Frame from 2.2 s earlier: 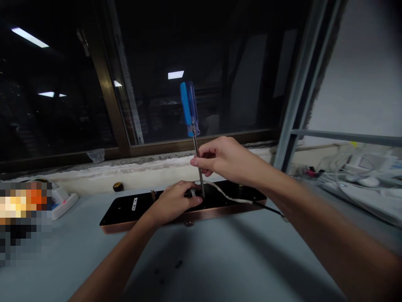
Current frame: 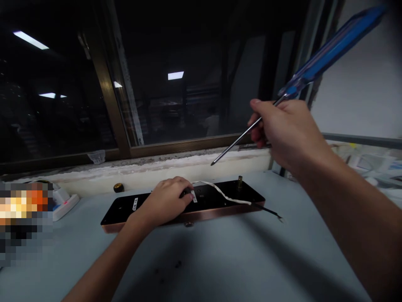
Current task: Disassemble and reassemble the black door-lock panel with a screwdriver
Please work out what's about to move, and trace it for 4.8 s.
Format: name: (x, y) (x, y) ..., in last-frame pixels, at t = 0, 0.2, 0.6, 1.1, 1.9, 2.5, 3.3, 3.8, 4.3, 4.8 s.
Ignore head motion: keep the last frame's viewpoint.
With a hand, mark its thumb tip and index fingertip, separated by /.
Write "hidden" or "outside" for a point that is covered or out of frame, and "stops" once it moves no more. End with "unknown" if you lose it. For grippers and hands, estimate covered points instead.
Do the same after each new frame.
blue-handled screwdriver: (284, 96) (287, 96) (296, 89) (294, 89) (296, 90) (311, 86) (222, 134) (216, 140) (198, 139) (196, 139)
small black screw: (180, 263) (180, 263) hidden hidden (179, 155) (175, 163) (200, 190) (199, 190) (199, 193) (198, 194)
left hand: (193, 194)/(196, 192) (187, 200)/(191, 205) (180, 249)/(184, 264) (184, 252)/(188, 262) (177, 157)/(177, 153) (179, 164)/(175, 162) (187, 190)/(193, 186) (188, 193)/(192, 189) stops
right hand: (250, 105)/(252, 122) (260, 100)/(258, 119) (265, 92)/(260, 115) (259, 94)/(258, 116) (265, 70)/(250, 113) (255, 71)/(242, 125) (199, 142)/(208, 162) (198, 146)/(206, 163) (195, 157)/(195, 161) (192, 161)/(191, 155)

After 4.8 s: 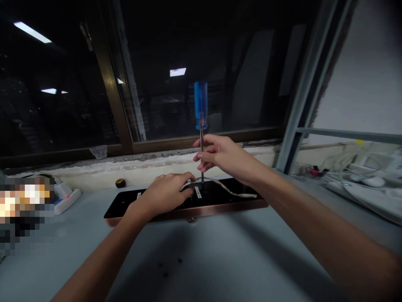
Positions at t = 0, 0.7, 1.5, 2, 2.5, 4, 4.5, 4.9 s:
blue-handled screwdriver: (202, 133) (206, 133) (225, 132) (260, 104) (357, 41) (234, 115) (250, 151) (254, 118)
small black screw: (180, 261) (180, 261) (180, 261) (180, 261) hidden (172, 221) (164, 215) (180, 216)
left hand: (192, 188)/(196, 182) (192, 188)/(196, 182) (202, 190)/(201, 187) (204, 192)/(206, 187) (175, 259)/(184, 272) (170, 224)/(168, 223) (167, 218)/(163, 210) (175, 215)/(175, 199)
right hand: (197, 155)/(196, 149) (201, 158)/(201, 152) (211, 146)/(215, 150) (227, 117)/(237, 127) (284, 60)/(292, 81) (186, 121)/(210, 153) (164, 185)/(193, 203) (189, 137)/(203, 174)

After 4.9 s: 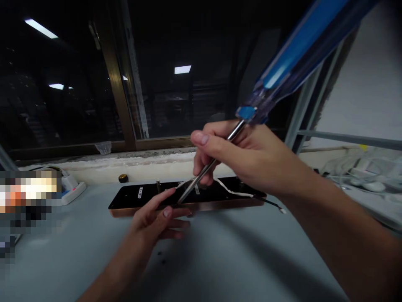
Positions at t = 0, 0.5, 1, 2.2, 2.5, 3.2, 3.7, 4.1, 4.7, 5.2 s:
blue-handled screwdriver: (243, 123) (244, 127) (239, 132) (231, 132) (236, 132) (238, 133) (255, 118) (276, 104) (274, 103) (256, 115)
small black screw: (178, 204) (229, 195) (229, 195) (230, 195) (231, 196) (232, 196) hidden hidden hidden hidden
small black screw: (160, 253) hidden hidden hidden hidden hidden hidden hidden hidden (158, 203)
left hand: (174, 208)/(175, 194) (171, 222)/(181, 207) (170, 222)/(180, 212) (171, 219)/(179, 216) (171, 219)/(178, 216) (172, 219)/(178, 218) (165, 232)/(177, 235) (148, 245)/(162, 260) (156, 245)/(162, 255) (161, 212)/(163, 205)
right hand: (188, 138)/(199, 170) (215, 137)/(232, 158) (213, 148)/(228, 161) (220, 166)/(229, 162) (221, 165)/(226, 160) (229, 165)/(237, 164) (223, 140)/(249, 150) (236, 120)/(258, 138) (231, 119)/(247, 142) (198, 141)/(208, 162)

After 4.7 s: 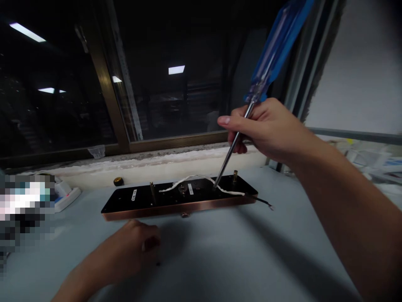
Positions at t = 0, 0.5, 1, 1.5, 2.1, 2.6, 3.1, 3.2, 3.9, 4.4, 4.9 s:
blue-handled screwdriver: (252, 103) (227, 118) (213, 129) (206, 144) (269, 85) (269, 119) (278, 112) (276, 113) (261, 127) (250, 130) (275, 132)
white panel cable with connector: (219, 187) (219, 187) (219, 187) (219, 187) (219, 187) (219, 187) (215, 158) (203, 149) (161, 189) hidden hidden
small black screw: hidden (148, 206) (153, 219) (156, 221) (201, 187) (249, 189) (255, 173) (253, 172) (244, 180) stops
left hand: (150, 248)/(156, 258) (150, 215)/(154, 208) (154, 219)/(159, 207) (160, 219)/(163, 205) (153, 205)/(159, 199) (208, 213)/(219, 200) (223, 161)/(223, 165) (210, 154)/(210, 156) (208, 176)/(204, 182) (205, 176)/(194, 187) (205, 175)/(193, 187)
right hand: (214, 121)/(232, 142) (175, 145)/(189, 164) (165, 162)/(183, 174) (168, 192)/(173, 197) (222, 124)/(230, 144) (249, 144)/(262, 151) (253, 138)/(268, 146) (252, 138)/(267, 147) (243, 150)/(255, 155) (235, 155)/(247, 154) (258, 154)/(252, 160)

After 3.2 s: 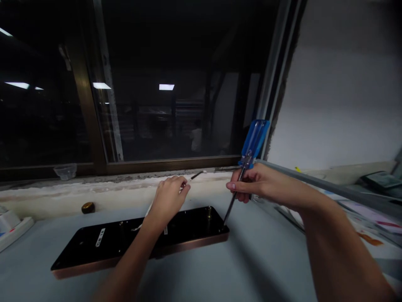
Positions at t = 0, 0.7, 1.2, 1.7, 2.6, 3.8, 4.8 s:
blue-handled screwdriver: (243, 169) (231, 177) (223, 176) (243, 184) (226, 176) (231, 166) (290, 148)
white panel cable with connector: (182, 185) (135, 228) hidden hidden hidden hidden (156, 214)
small black screw: (224, 225) (216, 230) (217, 231) (217, 232) (220, 232) hidden hidden
left hand: (189, 190)/(189, 190) (186, 212)/(183, 216) (183, 211)/(173, 220) (183, 211)/(172, 219) unknown
right hand: (223, 190)/(236, 197) (216, 199)/(227, 203) (210, 199)/(221, 198) (229, 205)/(224, 206) (209, 191)/(211, 195) (211, 167)/(227, 190) (268, 138)/(255, 176)

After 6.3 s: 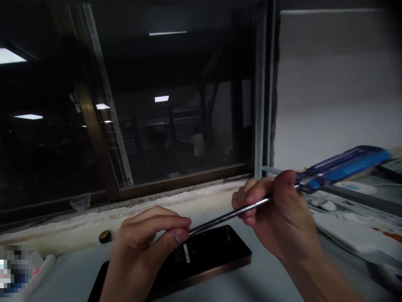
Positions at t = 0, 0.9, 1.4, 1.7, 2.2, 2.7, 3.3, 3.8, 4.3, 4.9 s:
blue-handled screwdriver: (296, 186) (246, 231) (279, 216) (256, 197) (240, 183) (236, 188) (230, 193) (224, 190) stops
small black screw: (189, 233) (162, 213) (175, 202) (194, 212) (217, 224) (220, 229) stops
left hand: (184, 227)/(193, 225) (162, 208)/(165, 206) (180, 208)/(184, 196) (185, 214)/(188, 197) (163, 236)/(169, 230) (165, 243)/(170, 230) (165, 241)/(170, 230) (160, 247)/(170, 238) (153, 251)/(159, 259) (149, 252)/(157, 258)
right hand: (289, 173)/(255, 204) (285, 234)/(237, 232) (245, 193)/(226, 205) unknown

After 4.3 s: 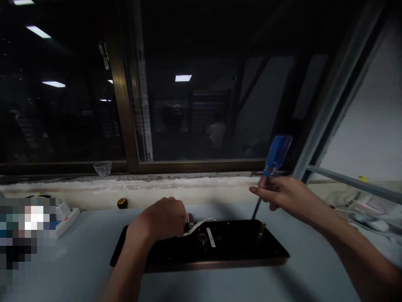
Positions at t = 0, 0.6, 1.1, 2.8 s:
blue-handled screwdriver: (267, 179) (265, 179) (254, 180) hidden
left hand: (179, 226)/(183, 234) (173, 226)/(180, 232) (172, 228)/(178, 233) (125, 226)/(128, 223)

